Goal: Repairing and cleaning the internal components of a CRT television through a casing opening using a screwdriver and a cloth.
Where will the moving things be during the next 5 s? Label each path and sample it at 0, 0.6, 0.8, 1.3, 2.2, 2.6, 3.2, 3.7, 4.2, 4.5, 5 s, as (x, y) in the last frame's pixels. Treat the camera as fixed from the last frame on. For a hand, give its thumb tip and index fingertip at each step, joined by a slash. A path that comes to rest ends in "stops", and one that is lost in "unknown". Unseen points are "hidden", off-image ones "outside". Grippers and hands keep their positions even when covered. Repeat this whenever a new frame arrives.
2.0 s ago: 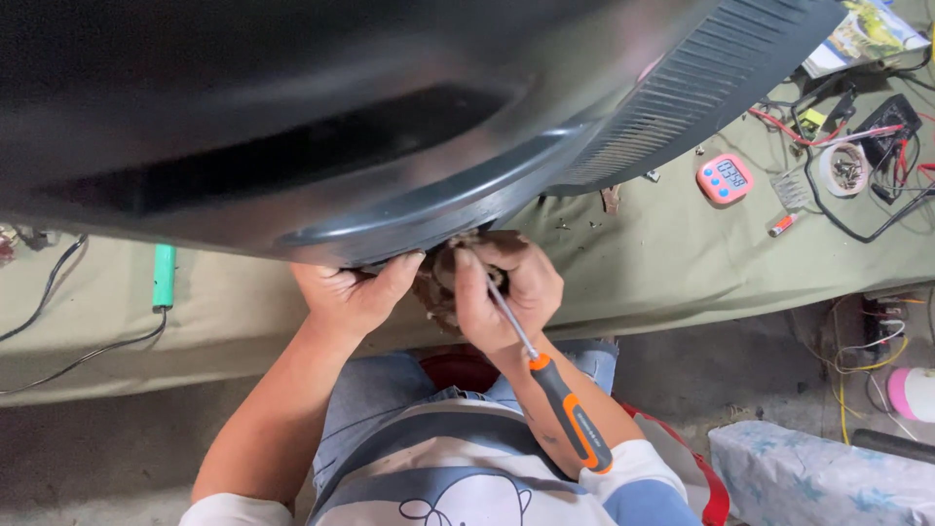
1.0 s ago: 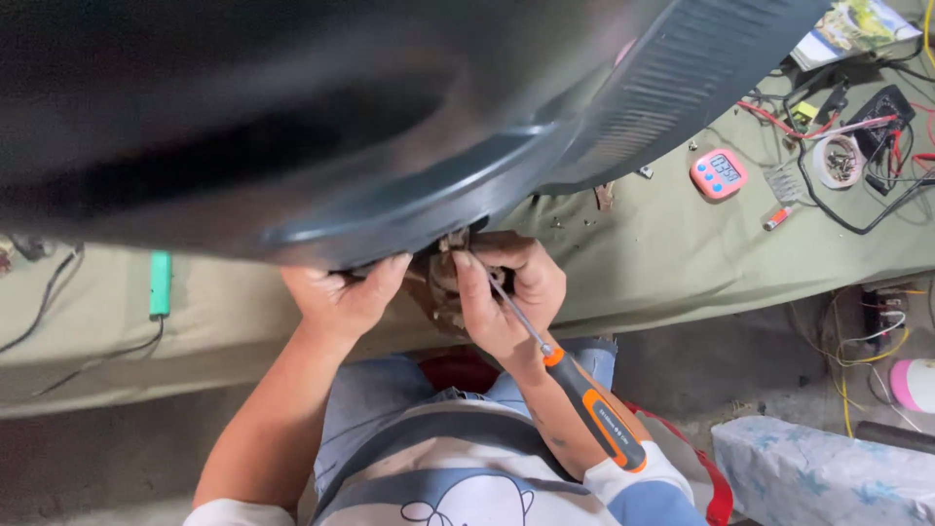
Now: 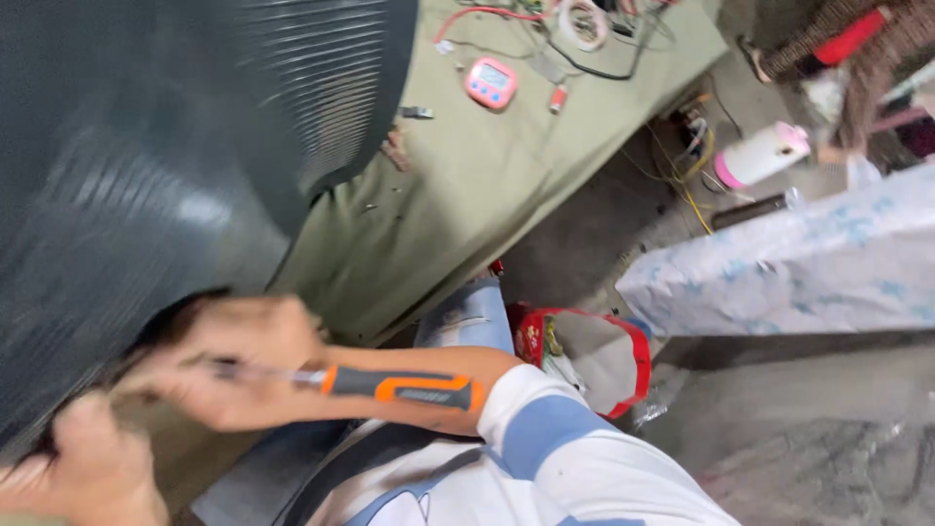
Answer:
dark gray CRT television casing: (168, 168) (113, 155) (63, 176) outside outside outside outside outside outside outside outside
orange and black screwdriver: (336, 381) (360, 355) (365, 372) (411, 316) (362, 362) (383, 332) (374, 348) (349, 421) (324, 426) (347, 395) (340, 403)
brown cloth rag: (146, 380) (169, 358) (177, 357) (247, 330) (200, 369) (213, 350) (205, 357) (163, 417) (155, 396) (177, 382) (165, 385)
left hand: (69, 388)/(58, 382) (71, 393)/(3, 368) (78, 378)/(8, 371) (119, 363)/(49, 362) (124, 373)/(25, 364) (120, 374)/(31, 364) (125, 370)/(34, 361) (116, 377)/(39, 369) (123, 376)/(63, 369) (114, 380)/(58, 373) (122, 377)/(60, 368)
right hand: (167, 380)/(148, 372) (169, 346)/(142, 354) (168, 344)/(173, 342) (257, 266)/(271, 268) (185, 334)/(206, 327) (203, 290)/(221, 282) (193, 302)/(212, 296) (166, 409)/(166, 398) (148, 410)/(151, 396) (179, 350)/(189, 335) (162, 361)/(174, 351)

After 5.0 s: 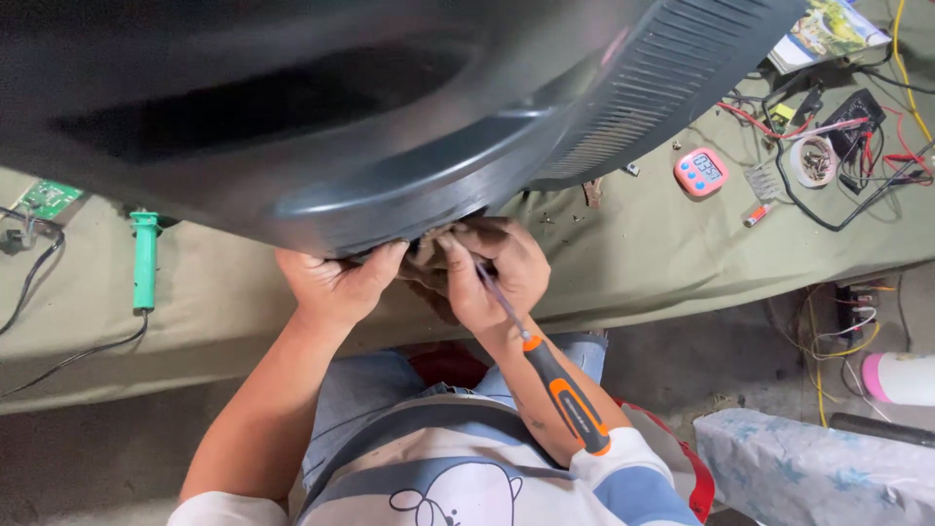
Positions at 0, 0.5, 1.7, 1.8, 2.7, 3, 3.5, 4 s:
dark gray CRT television casing: (394, 99) (410, 116) (431, 171) stops
orange and black screwdriver: (538, 354) (566, 379) (555, 415) (531, 416) (497, 407) (498, 411) (499, 409) (538, 359)
brown cloth rag: (431, 263) (423, 299) (451, 325) (440, 331) (454, 369) (446, 368) (452, 365) (391, 305)
left hand: (389, 241)/(367, 211) (379, 258)/(337, 233) (447, 321)/(449, 310) (432, 312)/(434, 300) (453, 333)/(454, 309) (438, 324)/(444, 305) (449, 329)/(448, 310) (347, 319)/(319, 302)
right hand: (443, 245)/(448, 244) (441, 301)/(451, 292) (466, 361)/(478, 326) (457, 362)/(462, 335) (479, 377)/(475, 338) (481, 383)/(478, 331) (475, 375)/(469, 343) (529, 361)/(530, 313)

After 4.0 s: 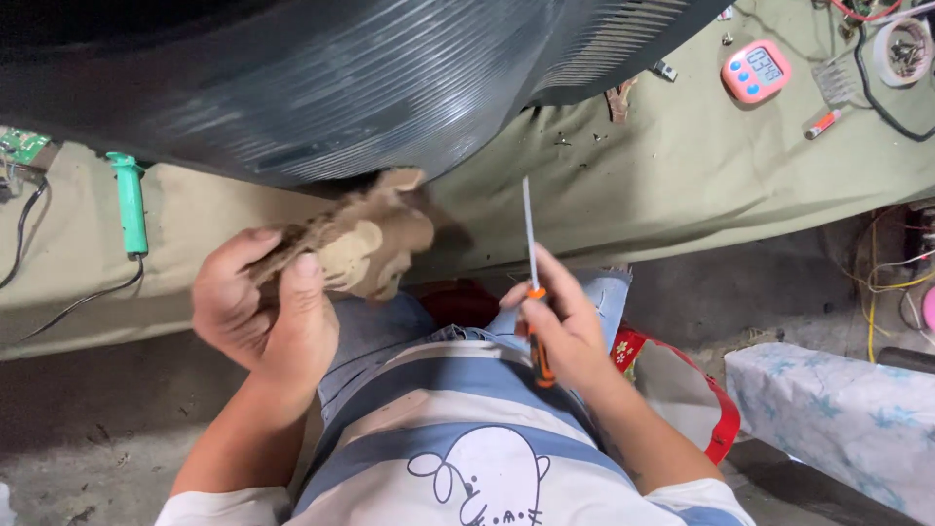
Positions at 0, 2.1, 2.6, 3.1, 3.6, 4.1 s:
dark gray CRT television casing: (365, 66) outside outside outside outside outside
orange and black screwdriver: (536, 297) hidden (576, 191) stops
brown cloth rag: (355, 241) outside outside outside outside outside
left hand: (303, 259)/(269, 241) (266, 218)/(166, 166) (323, 189)/(194, 89) (310, 188)/(128, 63) (304, 221)/(179, 123) (290, 207)/(77, 144)
right hand: (527, 299)/(530, 246) outside unknown

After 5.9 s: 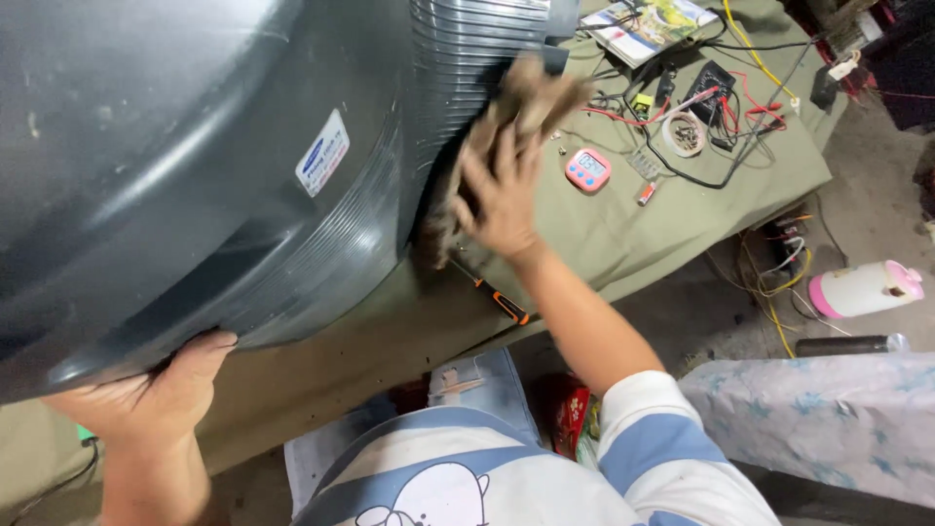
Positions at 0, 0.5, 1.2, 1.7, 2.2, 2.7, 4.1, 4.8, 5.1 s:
dark gray CRT television casing: (241, 161) (218, 152) (214, 166) (213, 159) (211, 145) (230, 168) (247, 227) stops
orange and black screwdriver: (482, 285) (482, 285) (482, 285) (482, 285) (482, 285) (482, 285) (482, 285) (474, 282) (482, 323)
brown cloth rag: (497, 139) (458, 1) (474, 48) (430, 34) (456, 202) (472, 174) (405, 345) (335, 360) (344, 354)
left hand: (219, 330)/(33, 298) (115, 367)/(125, 367) (86, 360)/(98, 345) unknown
right hand: (451, 198)/(463, 149) outside (434, 16)/outside outside (425, 235)/(448, 185) (456, 177)/(476, 157) (420, 388)/(409, 383) (480, 301)/(487, 276) (490, 335)/(480, 315)

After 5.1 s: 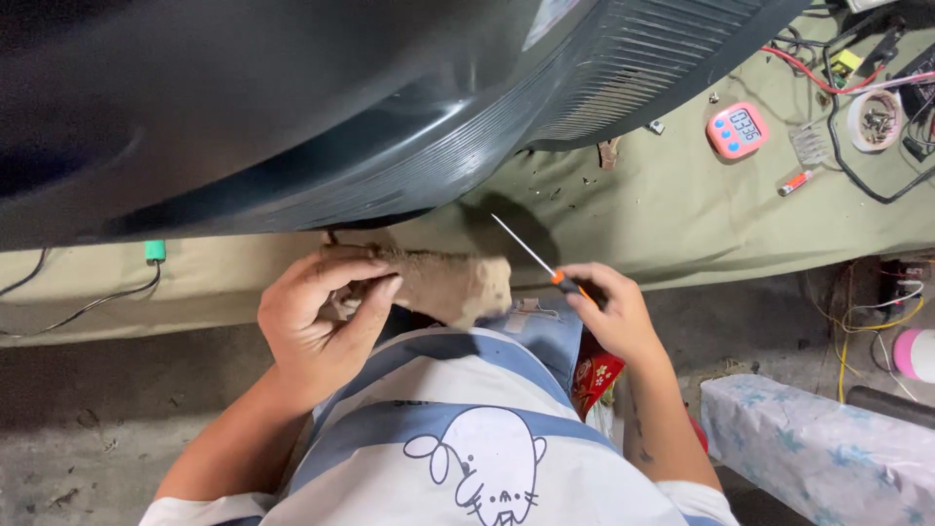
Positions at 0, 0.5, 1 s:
orange and black screwdriver: (558, 279) (500, 322) (518, 288)
brown cloth rag: (431, 285) (430, 276) (407, 263)
left hand: (394, 275)/(385, 257) (393, 272)/(410, 269) (435, 330)/(449, 337)
right hand: (565, 296)/(561, 270) (524, 349)/(498, 318) (478, 351)/(486, 282)

